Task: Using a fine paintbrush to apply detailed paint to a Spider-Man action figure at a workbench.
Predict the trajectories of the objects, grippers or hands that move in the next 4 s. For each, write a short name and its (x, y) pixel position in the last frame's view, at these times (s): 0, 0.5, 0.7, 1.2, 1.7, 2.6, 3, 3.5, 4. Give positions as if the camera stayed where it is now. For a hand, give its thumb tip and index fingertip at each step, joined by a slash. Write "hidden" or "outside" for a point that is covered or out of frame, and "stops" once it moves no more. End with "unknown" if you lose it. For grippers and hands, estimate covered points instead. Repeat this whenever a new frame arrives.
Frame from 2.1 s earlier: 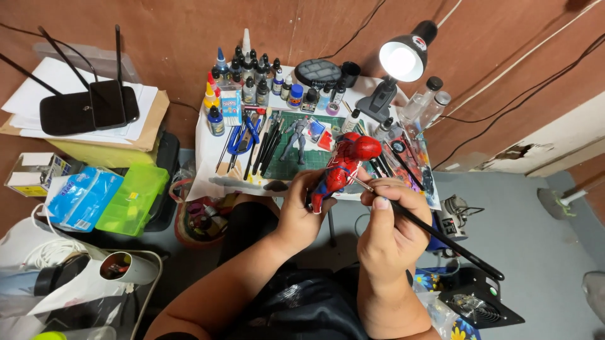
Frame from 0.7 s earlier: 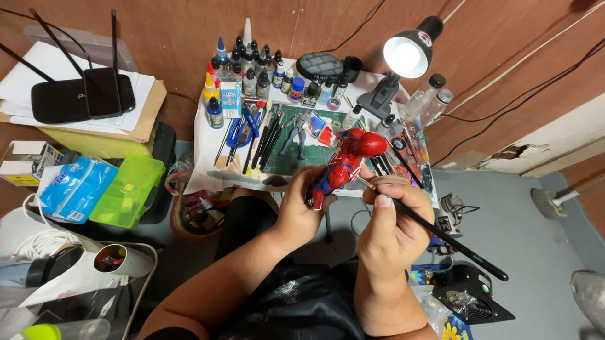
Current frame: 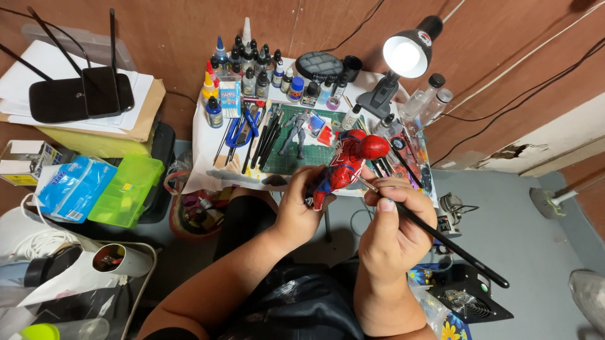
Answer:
long black fine paintbrush: (434, 232) (428, 234) (429, 235) (432, 233) (432, 234) (437, 222) (431, 226) (445, 222) (468, 231)
left hand: (338, 196)/(322, 169) (335, 195)/(320, 166) (336, 195)/(320, 166) (335, 194)/(320, 166) (335, 195)/(319, 166) (340, 199)/(326, 171) (340, 204)/(328, 176) (338, 203)/(333, 175) (327, 200)/(326, 172)
right hand: (386, 196)/(384, 196) (377, 193)/(376, 192) (377, 194)/(376, 193) (380, 195)/(379, 195) (379, 194)/(377, 194) (391, 192)/(392, 192) (383, 192)/(384, 189) (398, 192)/(398, 191) (430, 206)/(429, 199)

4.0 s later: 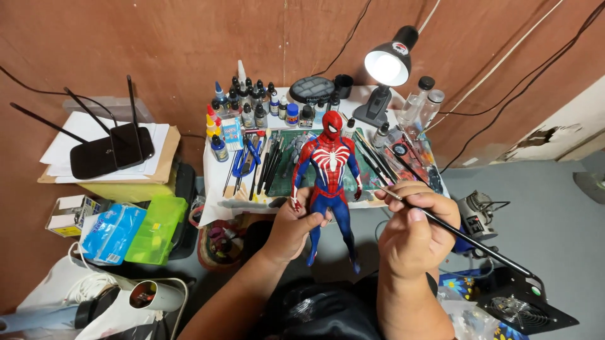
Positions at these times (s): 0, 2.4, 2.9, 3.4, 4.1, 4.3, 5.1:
red and blue Spider-Man action figure: (329, 190) (1, 122) outside (43, 134) (278, 187) (279, 186) (325, 189)
long black fine paintbrush: (454, 230) hidden hidden (405, 217) (361, 132) (360, 130) (424, 223)
left hand: (326, 216)/(324, 190) (31, 145)/outside (24, 137)/outside (71, 171)/(27, 161) (276, 223)/(261, 201) (277, 223)/(266, 200) (313, 224)/(298, 199)

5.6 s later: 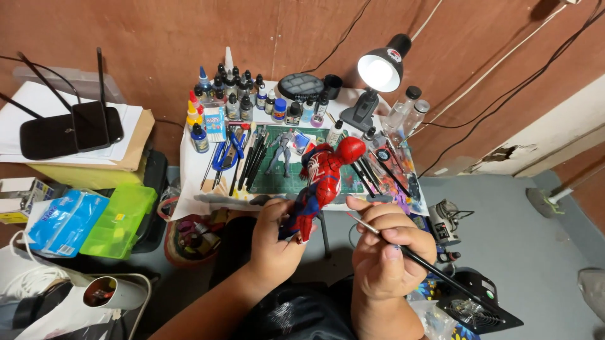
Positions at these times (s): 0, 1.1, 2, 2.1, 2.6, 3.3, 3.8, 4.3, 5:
red and blue Spider-Man action figure: (313, 195) (322, 189) (329, 194) (330, 194) (331, 197) (327, 208) (318, 222) stops
long black fine paintbrush: (422, 263) (400, 242) (414, 226) (414, 224) (416, 232) (465, 273) (536, 301) (517, 301) (496, 308)
left hand: (310, 226)/(294, 205) (331, 237)/(311, 212) (334, 233)/(313, 207) (334, 233)/(312, 206) (335, 235)/(316, 209) (318, 241)/(305, 213) (298, 244)/(298, 237) (288, 230)/(297, 233) (292, 233)/(300, 230)
right hand: (390, 246)/(387, 237) (360, 219)/(357, 212) (369, 218)/(366, 212) (371, 217)/(368, 211) (373, 225)/(369, 218) (425, 271)/(418, 262) (500, 293)/(490, 284) (470, 288)/(463, 280) (444, 286)/(436, 279)

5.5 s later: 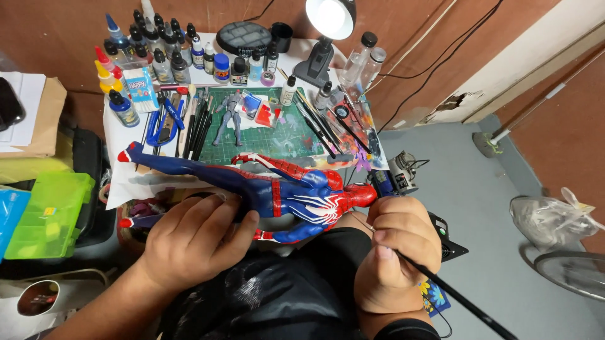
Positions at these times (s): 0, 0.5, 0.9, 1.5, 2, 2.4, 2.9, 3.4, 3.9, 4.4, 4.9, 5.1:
long black fine paintbrush: (430, 276) (416, 285) (416, 285) (414, 286) (412, 286) (413, 284) stops
right hand: (382, 244)/(379, 237) (377, 255)/(376, 247) stops

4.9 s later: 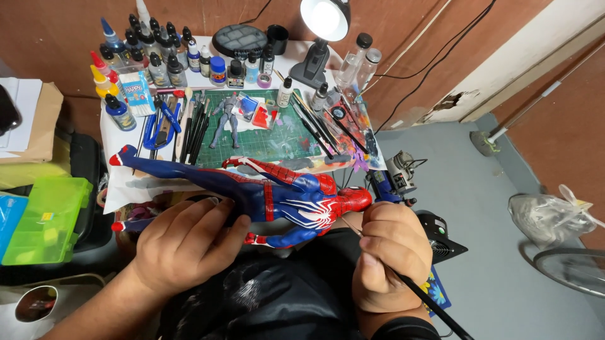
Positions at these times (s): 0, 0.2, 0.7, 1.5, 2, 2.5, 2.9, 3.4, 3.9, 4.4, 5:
long black fine paintbrush: (408, 281) (411, 281) (416, 281) (412, 285) (407, 284) (406, 284) (407, 284) (406, 284) (407, 285) (450, 284) (435, 267)
right hand: (369, 253)/(367, 244) (370, 254)/(368, 245) (373, 252)/(372, 244) (377, 255)/(374, 248) (374, 251)/(371, 245) (373, 253)/(372, 245) (374, 253)/(372, 248) (372, 251)/(370, 247) (374, 253)/(371, 246) (401, 250)/(395, 243) (387, 233)/(383, 227)

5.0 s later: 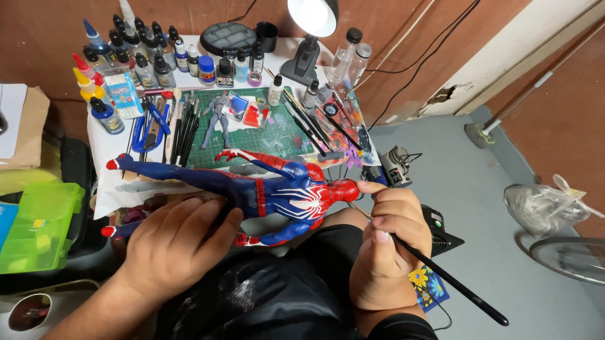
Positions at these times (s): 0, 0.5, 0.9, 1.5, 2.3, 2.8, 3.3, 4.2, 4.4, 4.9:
red and blue Spider-Man action figure: (257, 196) (255, 196) (256, 196) (255, 197) (255, 195) (254, 196) (247, 197) (242, 196) (242, 195) (215, 184)
long black fine paintbrush: (427, 263) (422, 261) (420, 264) (425, 259) (430, 247) (429, 251) (431, 272) (394, 274) (391, 274) (394, 173)
left hand: (227, 217)/(237, 213) (227, 218)/(236, 214) (227, 218)/(236, 215) (222, 218)/(236, 212) (218, 217)/(235, 205) (217, 213)/(233, 206) (225, 218)/(227, 217) (216, 215)/(224, 216) (217, 213)/(223, 214) (191, 205)/(199, 202)
right hand: (379, 230)/(376, 224) (376, 224)/(371, 221) (373, 226)/(368, 222) (376, 226)/(371, 223) (380, 223)/(374, 219) (379, 225)/(374, 220) (385, 248)/(380, 241) (349, 244)/(345, 237) (342, 242)/(338, 235) (362, 161)/(358, 154)

